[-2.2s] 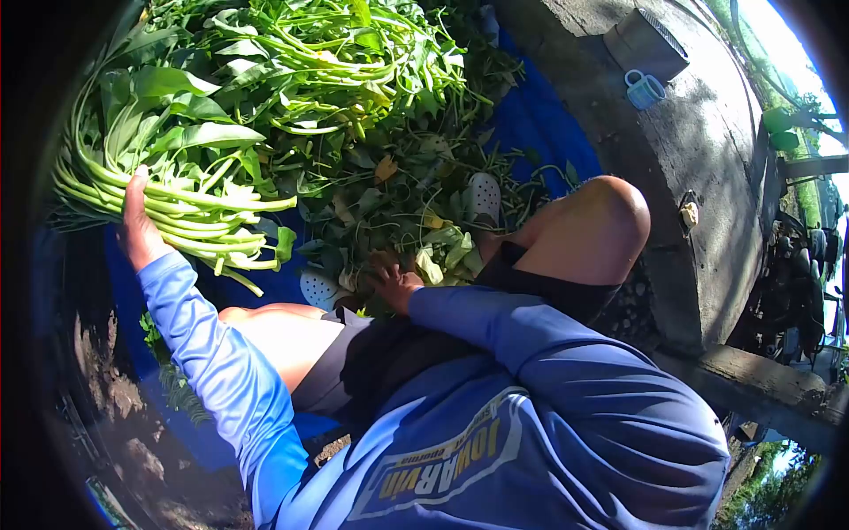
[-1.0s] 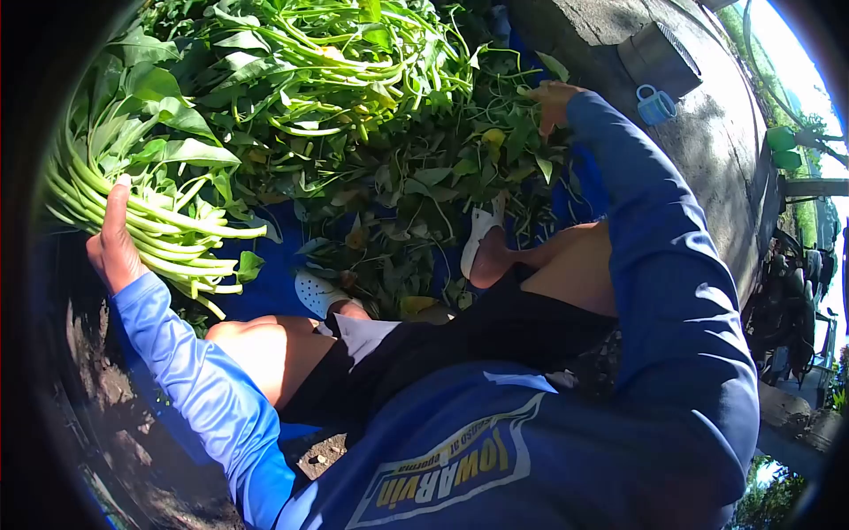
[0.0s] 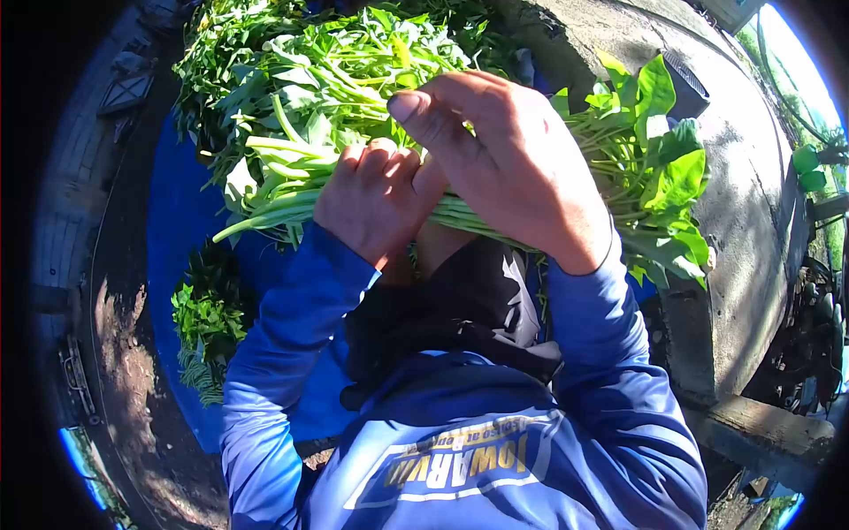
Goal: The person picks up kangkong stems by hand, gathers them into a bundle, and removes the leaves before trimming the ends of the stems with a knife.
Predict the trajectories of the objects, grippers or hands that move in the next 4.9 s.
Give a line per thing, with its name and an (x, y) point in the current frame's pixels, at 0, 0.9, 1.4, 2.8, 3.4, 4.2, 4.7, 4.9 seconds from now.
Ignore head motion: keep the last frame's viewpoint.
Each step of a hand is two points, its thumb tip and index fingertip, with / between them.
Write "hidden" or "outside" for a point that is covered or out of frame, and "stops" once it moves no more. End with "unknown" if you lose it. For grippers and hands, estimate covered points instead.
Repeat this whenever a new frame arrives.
bundle of kangkong stems: (464, 209) (393, 307) (398, 292) (450, 296) (446, 312) (458, 297) (464, 226) (445, 228)
left hand: (409, 177)/(428, 159) (352, 317)/(331, 301) (377, 322)/(363, 306) (448, 293)/(447, 284) (435, 281)/(415, 292) (434, 307)/(449, 304) (406, 246)/(416, 242) (409, 233)/(415, 227)
right hand: (400, 122)/(435, 116) (417, 340)/(405, 305) (382, 303)/(358, 280) (442, 230)/(442, 213) (467, 346)/(460, 301) (469, 337)/(463, 315) (431, 287)/(436, 280) (421, 272)/(420, 255)

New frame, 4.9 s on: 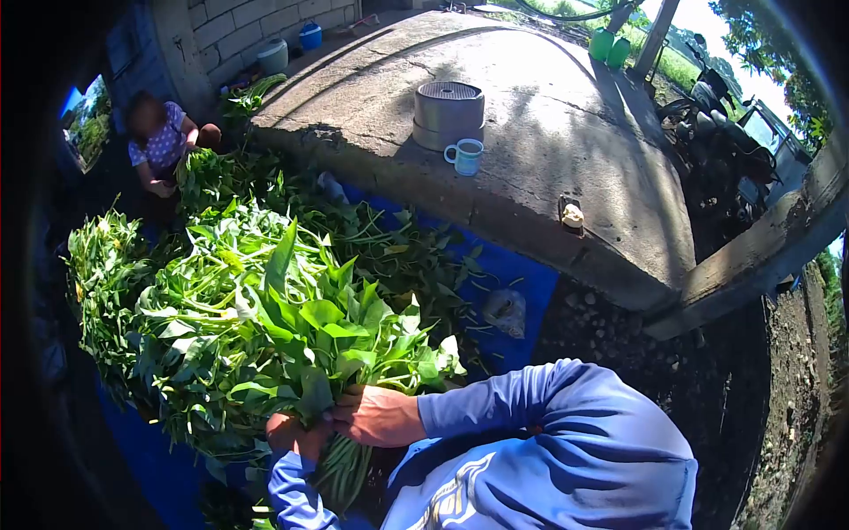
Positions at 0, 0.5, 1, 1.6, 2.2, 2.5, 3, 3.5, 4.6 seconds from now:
bundle of kangkong stems: (342, 391) (373, 428) (377, 451) (353, 451) (370, 430) (374, 426) (379, 409) (373, 415) (368, 469)
left hand: (325, 409)/(327, 400) (343, 425)/(337, 414) (349, 430)/(337, 418) (323, 467)/(306, 431) (367, 441)/(348, 425) (358, 441)/(347, 430) (353, 445)/(341, 422) (357, 445)/(341, 422) (359, 515)/(327, 504)
right hand: (346, 435)/(338, 424) (402, 464)/(385, 457) (336, 455)/(301, 406) (367, 424)/(332, 417) (371, 404)/(332, 397) (405, 391)/(336, 377) (418, 377)/(376, 369) (435, 258)/(417, 237) (374, 512)/(338, 488)

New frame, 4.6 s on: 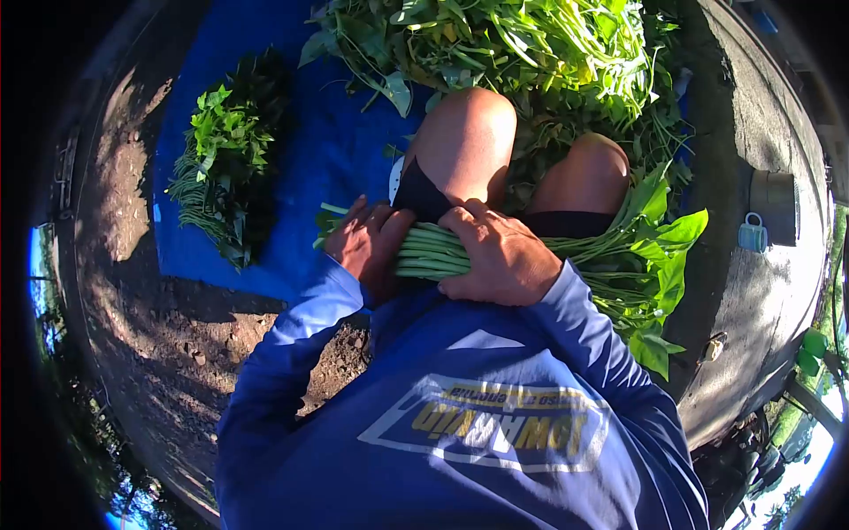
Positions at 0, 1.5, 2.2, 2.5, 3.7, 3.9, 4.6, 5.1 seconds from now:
bundle of kangkong stems: (511, 258) (518, 240) (510, 211) (575, 196) (579, 290) (571, 297) (543, 270) (550, 271)
left hand: (412, 260)/(411, 214) (389, 156)/(379, 173) (448, 153)/(453, 110) (458, 52)/(489, 35) (579, 331)/(568, 318) (583, 335)/(577, 314) (560, 301)/(541, 276) (565, 300)/(547, 264)
right hand: (448, 291)/(453, 223) (484, 241)/(472, 195) (495, 228)/(495, 164) (545, 185)/(553, 117) (645, 322)/(663, 307) (631, 284)/(640, 274) (661, 231)/(668, 224) (621, 254)/(611, 236)

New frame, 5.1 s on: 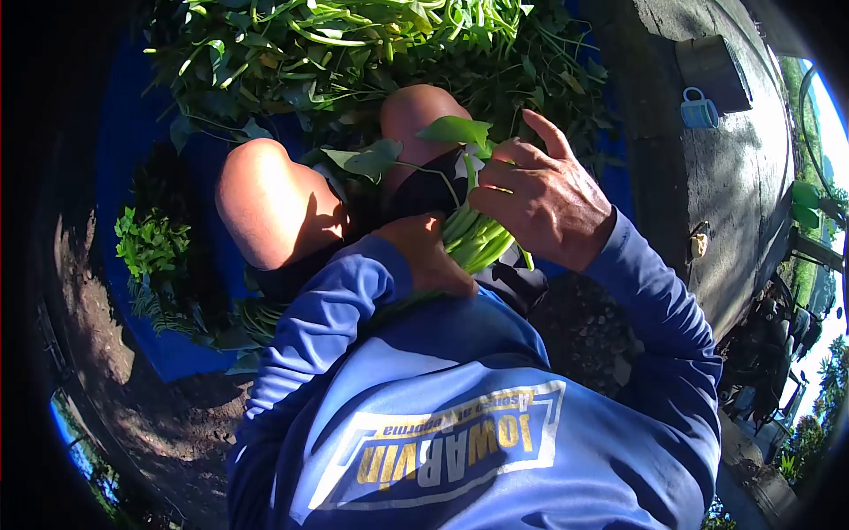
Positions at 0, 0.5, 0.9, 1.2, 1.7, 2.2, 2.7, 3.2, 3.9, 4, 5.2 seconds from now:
bundle of kangkong stems: (444, 258) (459, 261) (470, 263) (474, 257) (465, 254) (475, 255) (456, 263) (406, 219) (454, 235) (459, 234) hidden
left hand: (468, 286)/(444, 249) (466, 299)/(439, 230) (479, 296)/(476, 220) (474, 298)/(465, 222) (468, 282)/(438, 230) (480, 290)/(449, 240) (487, 292)/(497, 241) (435, 233)/(453, 198) (496, 253)/(482, 210) (503, 256)/(486, 219) unknown
right hand: (500, 219)/(480, 203) (505, 253)/(513, 249) (509, 237)/(482, 190) (529, 248)/(520, 226) (615, 171)/(625, 154) (535, 232)/(534, 227) (501, 233)/(488, 215) (539, 251)/(517, 151) (531, 149)/(530, 39) (548, 158)/(521, 34) (545, 189)/(543, 189)

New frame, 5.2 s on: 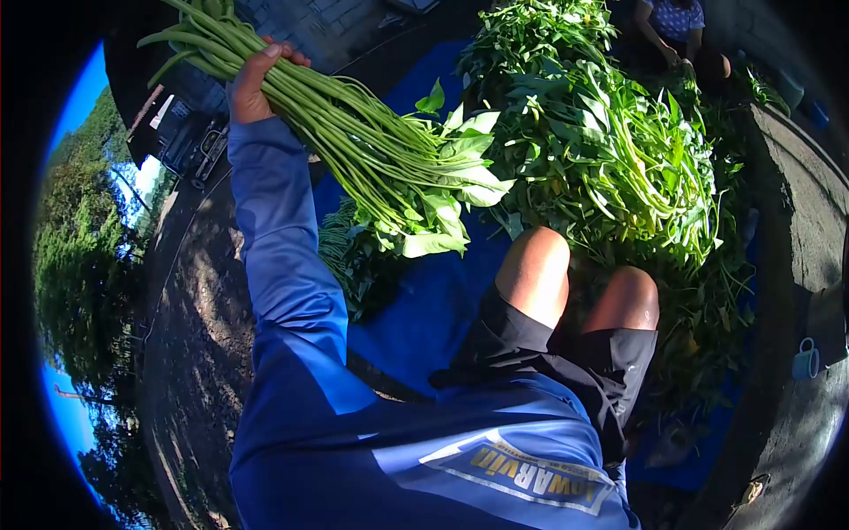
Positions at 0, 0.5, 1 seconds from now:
bundle of kangkong stems: (338, 132) (568, 294) (652, 331)
curved sickle knife: hidden (642, 446) (755, 363)
left hand: (271, 49)/(273, 41) (567, 320)/(572, 300) (665, 352)/(654, 354)
right hand: (664, 396)/(663, 396) (647, 442)/(644, 439) (713, 445)/(720, 420)

